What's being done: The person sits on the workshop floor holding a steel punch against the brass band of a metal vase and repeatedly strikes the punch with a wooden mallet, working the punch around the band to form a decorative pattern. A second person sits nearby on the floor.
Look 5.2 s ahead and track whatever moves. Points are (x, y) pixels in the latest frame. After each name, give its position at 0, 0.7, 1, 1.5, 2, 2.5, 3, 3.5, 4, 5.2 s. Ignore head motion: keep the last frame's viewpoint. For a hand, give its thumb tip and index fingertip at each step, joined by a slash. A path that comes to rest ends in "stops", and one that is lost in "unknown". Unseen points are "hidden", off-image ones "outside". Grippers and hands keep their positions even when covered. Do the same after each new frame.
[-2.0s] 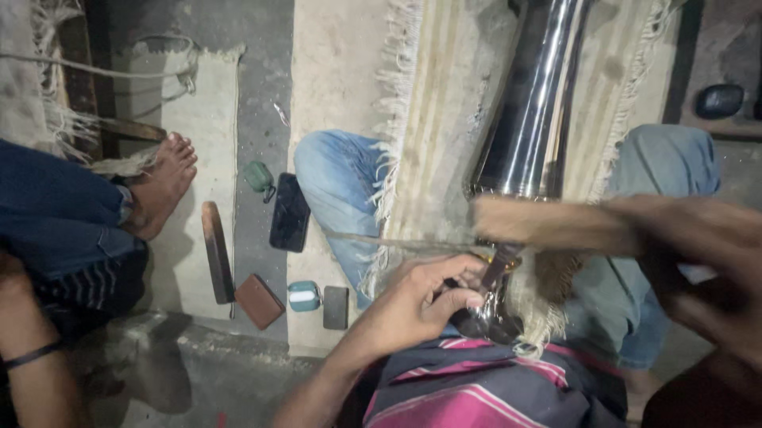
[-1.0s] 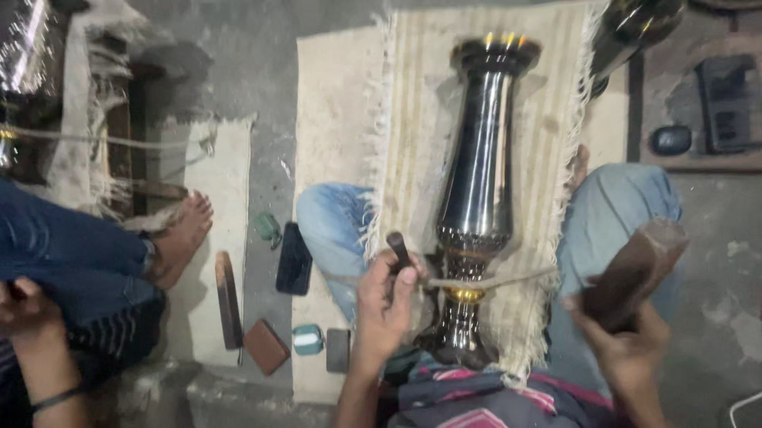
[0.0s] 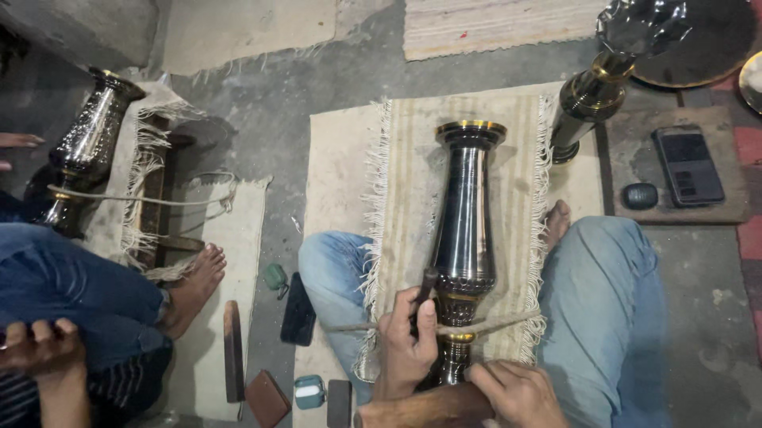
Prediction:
steel punch: (425, 291) (461, 232) (429, 217) (453, 185) (486, 195) (499, 218) (449, 188) (478, 193) (471, 190) (567, 226)
wooden mallet stick: (426, 410) (526, 379) (567, 366) (636, 345) (656, 334) (653, 279) (641, 280) (621, 276) (622, 275) (621, 285)
dark metal vase with brass bands: (464, 250) (463, 324) (470, 329) stops
left hand: (428, 298)/(427, 290) (458, 246)/(459, 243) (434, 231)/(432, 228) (456, 210)/(451, 191) (490, 219)/(486, 189) (491, 232)/(495, 207) (462, 211)/(454, 182) (482, 219)/(474, 181) (477, 218)/(469, 180) (520, 240)/(573, 212)
right hand: (482, 417)/(476, 374) (505, 421)/(507, 401) (540, 387)/(551, 376) (583, 365)/(596, 363) (599, 342)/(610, 346) (600, 310)/(614, 313) (586, 299)/(596, 306) (576, 298)/(587, 301) (575, 296)/(587, 299) (583, 310)/(609, 304)

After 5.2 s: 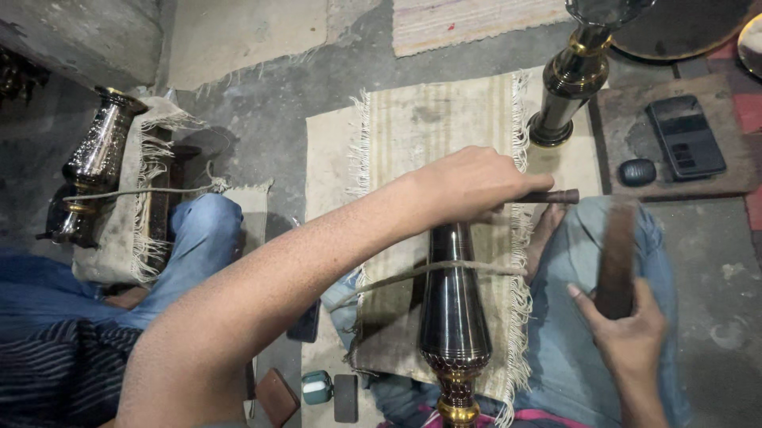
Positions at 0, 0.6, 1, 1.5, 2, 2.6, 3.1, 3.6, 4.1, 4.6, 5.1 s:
steel punch: (545, 197) (549, 206) (547, 209) (538, 202) (536, 204) (529, 201) (526, 205) (533, 211) (534, 223) (517, 217) (510, 204)
wooden mallet stick: (617, 262) (643, 256) (617, 252) (674, 231) (623, 250) (607, 239) (596, 239) (621, 258) (627, 267) (599, 242) (616, 198)
left hand: (498, 217)/(550, 182) (505, 223)/(542, 194) (504, 214)/(539, 194) (485, 210)/(522, 188) (486, 208)/(521, 196) (480, 207)/(527, 187) (482, 202)/(524, 193) (480, 211)/(519, 199) (476, 219)/(516, 209) (467, 219)/(502, 204) (460, 216)/(496, 193)
right hand: (578, 291)/(606, 283) (571, 272)/(596, 260) (569, 271)/(596, 251) (595, 258)/(617, 244) (574, 274)/(592, 258) (583, 268)/(611, 254) (575, 254)/(604, 240) (576, 260)/(603, 245) (566, 252)/(591, 235) (582, 238)/(594, 249) (593, 228)/(610, 195)

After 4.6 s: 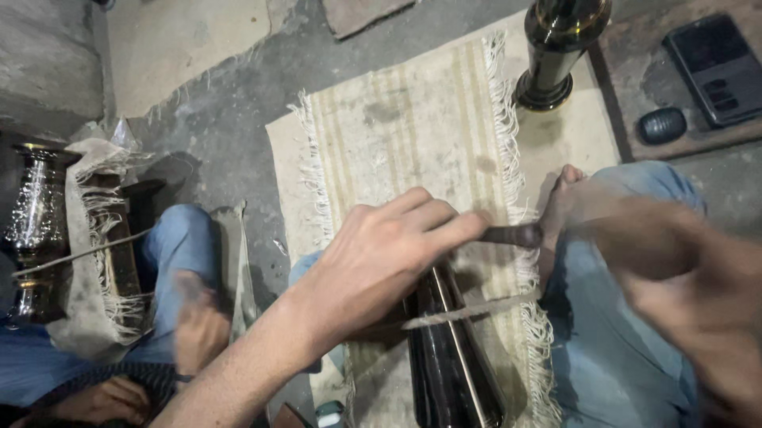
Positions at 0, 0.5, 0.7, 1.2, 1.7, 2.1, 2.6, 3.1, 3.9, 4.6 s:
steel punch: (506, 235) (492, 217) (498, 216) (502, 232) (496, 238) (482, 237) (447, 223) (471, 216) (476, 211) (486, 237)
wooden mallet stick: (637, 238) (658, 173) (669, 187) (714, 230) (606, 234) (628, 229) (576, 218) (612, 187) (629, 197) (631, 226)
left hand: (434, 246)/(480, 218) (422, 245)/(468, 204) (420, 232)/(476, 204) (426, 240)/(483, 212) (418, 229)/(472, 213) (413, 253)/(456, 226) (416, 244)/(435, 219) (426, 244)/(448, 210) (439, 238)/(468, 200) (415, 249)/(477, 217)
right hand: (609, 233)/(631, 250) (627, 221)/(648, 169) (628, 214)/(652, 186) (623, 232)/(649, 219) (615, 228)/(637, 198) (611, 240)/(630, 197) (648, 240)/(656, 172) (666, 232)/(669, 174) (623, 245)/(648, 202) (627, 237)/(646, 174)

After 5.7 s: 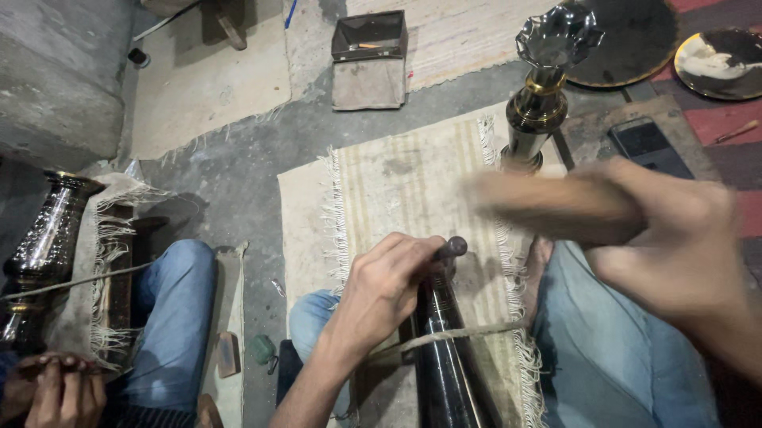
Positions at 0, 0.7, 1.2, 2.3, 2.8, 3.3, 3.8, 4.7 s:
steel punch: (450, 250) (458, 245) (467, 268) hidden hidden hidden hidden hidden
wooden mallet stick: (560, 208) (545, 238) (560, 277) (464, 238) (442, 233) (500, 244) (507, 241) (481, 252)
left hand: (419, 276)/(436, 247) (425, 262)/(449, 235) (418, 268)/(456, 249) (403, 288)/(406, 262) (404, 278)/(398, 259) (404, 291)/(416, 257) (397, 279)/(424, 256) (410, 291)/(407, 256)
right hand: (579, 236)/(576, 189) (586, 257)/(582, 216) (566, 252)/(571, 205) (551, 241)/(511, 183) (532, 228)/(488, 177) (542, 250)/(520, 190) (575, 248)/(555, 198) (521, 245)/(490, 194)

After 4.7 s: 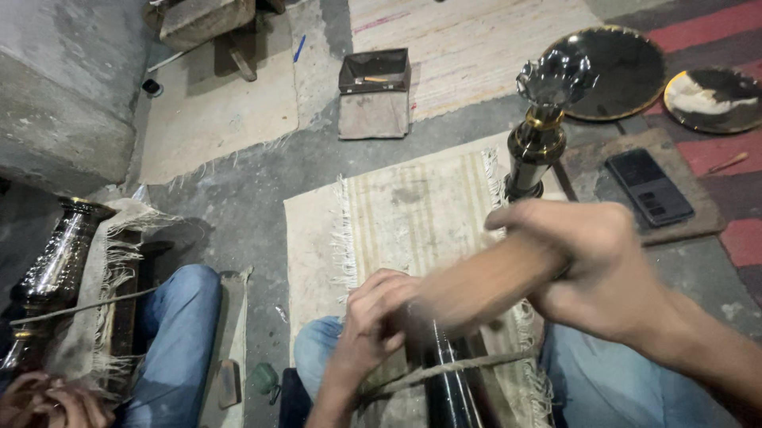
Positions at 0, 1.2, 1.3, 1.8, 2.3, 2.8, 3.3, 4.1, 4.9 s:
steel punch: hidden hidden hidden hidden hidden hidden (350, 381) (340, 407) (337, 419)
wooden mallet stick: (491, 283) (412, 293) (428, 296) (445, 270) (395, 334) (441, 244) (449, 398) (512, 381) outside
dark metal vase with brass bands: (452, 392) (452, 392) (452, 392) (452, 392) (452, 392) (452, 392) (452, 392) (457, 399) outside
left hand: (416, 321)/(414, 285) (409, 329)/(391, 279) (409, 327)/(406, 288) (398, 318)/(409, 285) (425, 317)/(417, 300) (396, 301)/(394, 291) (249, 265)/(251, 257) (298, 274)/(297, 268) (337, 419)/(335, 394)
right hand: (530, 277)/(499, 226) (500, 273)/(456, 228) (496, 282)/(459, 233) (528, 261)/(490, 206) (483, 297)/(441, 250) (448, 271)/(415, 237) (407, 348)/(380, 332) (377, 383)/(393, 382) outside/(366, 427)

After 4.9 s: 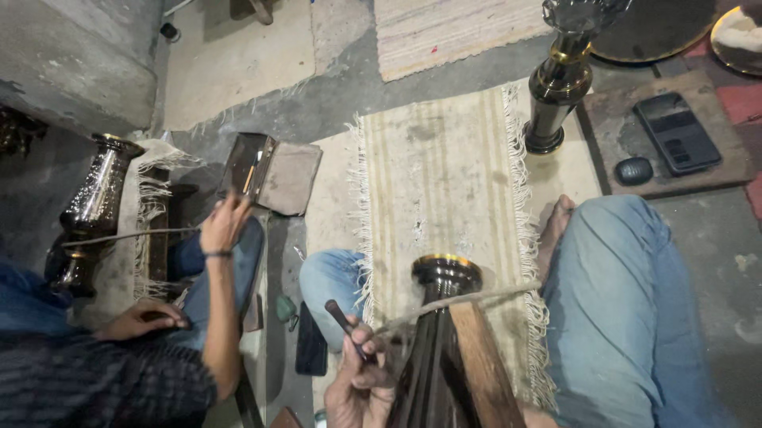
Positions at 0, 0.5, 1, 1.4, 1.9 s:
steel punch: (349, 329) (353, 259) (502, 245) (515, 247) (517, 254)
wooden mallet stick: (485, 366) (562, 321) (621, 291) (623, 268) (660, 277)
left hand: (349, 328)/(347, 309) (384, 288)/(376, 269) (481, 267)/(492, 240) (469, 266)/(507, 240) (468, 269)/(511, 245)
right hand: (352, 348)/(374, 331) (535, 342)/(540, 324) (537, 321)/(548, 297) (596, 295)/(620, 277) (596, 307)/(613, 285)

